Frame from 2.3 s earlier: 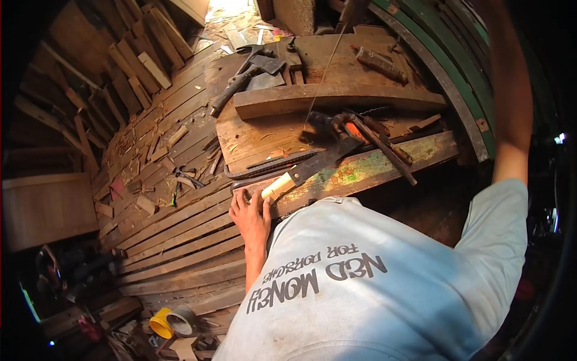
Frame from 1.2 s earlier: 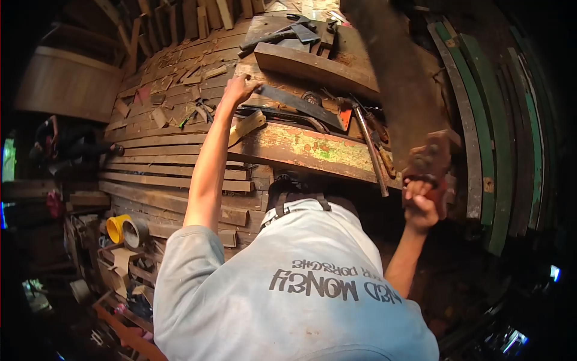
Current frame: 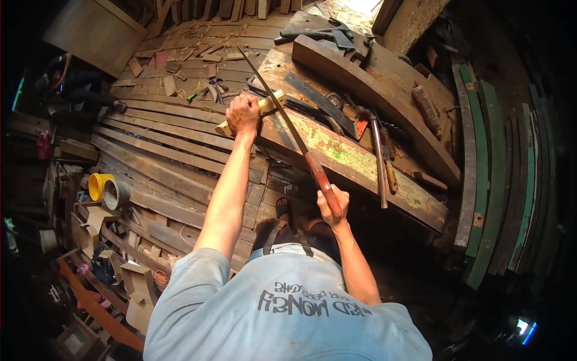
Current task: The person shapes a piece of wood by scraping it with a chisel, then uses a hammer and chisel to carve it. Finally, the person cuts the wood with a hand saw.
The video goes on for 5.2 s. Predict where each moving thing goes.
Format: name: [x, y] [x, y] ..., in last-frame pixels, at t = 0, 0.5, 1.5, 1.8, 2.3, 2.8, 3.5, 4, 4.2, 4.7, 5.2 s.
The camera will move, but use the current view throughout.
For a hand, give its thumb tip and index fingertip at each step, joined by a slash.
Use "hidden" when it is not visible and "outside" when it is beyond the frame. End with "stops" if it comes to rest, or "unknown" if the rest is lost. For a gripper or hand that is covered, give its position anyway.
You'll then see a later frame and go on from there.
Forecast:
hand saw with reddish wooden handle: [294, 134] [302, 145] [305, 137] [304, 142] [303, 137] [298, 131] [299, 136] [297, 121] [296, 118] [305, 139] [303, 131]
small pale wood piece: [251, 114] [249, 121] [249, 127] [245, 131] [246, 131] [249, 132] [249, 130] [253, 127] [254, 127] [256, 124] [254, 122]
left hand: [250, 97]/[247, 102] [253, 97]/[250, 102] [258, 106]/[255, 112] [256, 104]/[250, 107] [258, 106]/[255, 110] [259, 109]/[259, 113] [260, 108]/[260, 113] [269, 108]/[267, 113] [269, 106]/[267, 111] [264, 100]/[264, 106] [265, 99]/[265, 103]
right hand: [318, 192]/[324, 197] [326, 201]/[329, 203] [333, 186]/[335, 187] [329, 186]/[328, 181] [329, 179]/[327, 174] [330, 181]/[328, 179] [322, 183]/[324, 183] [319, 172]/[319, 173] [316, 173]/[312, 169] [323, 190]/[322, 185] [319, 179]/[318, 177]

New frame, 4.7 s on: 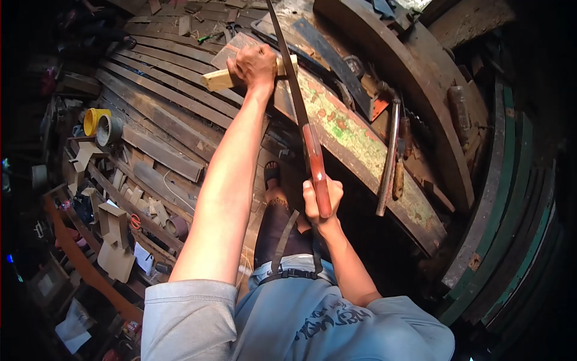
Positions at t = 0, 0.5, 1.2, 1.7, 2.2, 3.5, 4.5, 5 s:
hand saw with reddish wooden handle: [298, 101] [299, 90] [294, 102] [291, 81] [284, 74] [286, 104] [285, 103] [285, 88]
small pale wood piece: [250, 73] [247, 71] [246, 65] [248, 63] [247, 62] [247, 60] [253, 59] [252, 60]
left hand: [262, 45]/[261, 52] [265, 44]/[264, 50] [270, 40]/[265, 45] [270, 39]/[269, 44] [271, 39]/[267, 44] stops
right hand: [305, 175]/[306, 168] [304, 159]/[305, 156] [290, 170]/[292, 165] [289, 150]/[290, 154] [278, 140]/[279, 143] [280, 167]/[287, 152] [278, 162]/[280, 151] [277, 153]/[277, 142]

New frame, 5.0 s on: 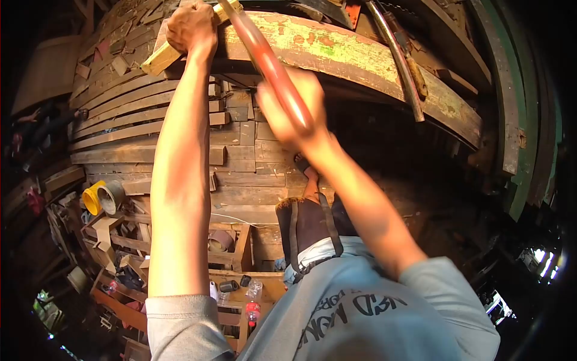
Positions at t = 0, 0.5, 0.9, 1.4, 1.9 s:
hand saw with reddish wooden handle: [236, 20] [248, 41] [242, 48] [248, 20] [207, 3]
small pale wood piece: [191, 36] [187, 37] [181, 37] [186, 29] [172, 42]
left hand: [201, 2]/[197, 13] outside/[194, 11] outside/[194, 7] outside/[191, 4] [172, 14]/[173, 22]
right hand: [271, 99]/[264, 86] [264, 73]/[260, 74] [253, 86]/[246, 78] [295, 109]/[304, 105] [282, 83]/[285, 70]

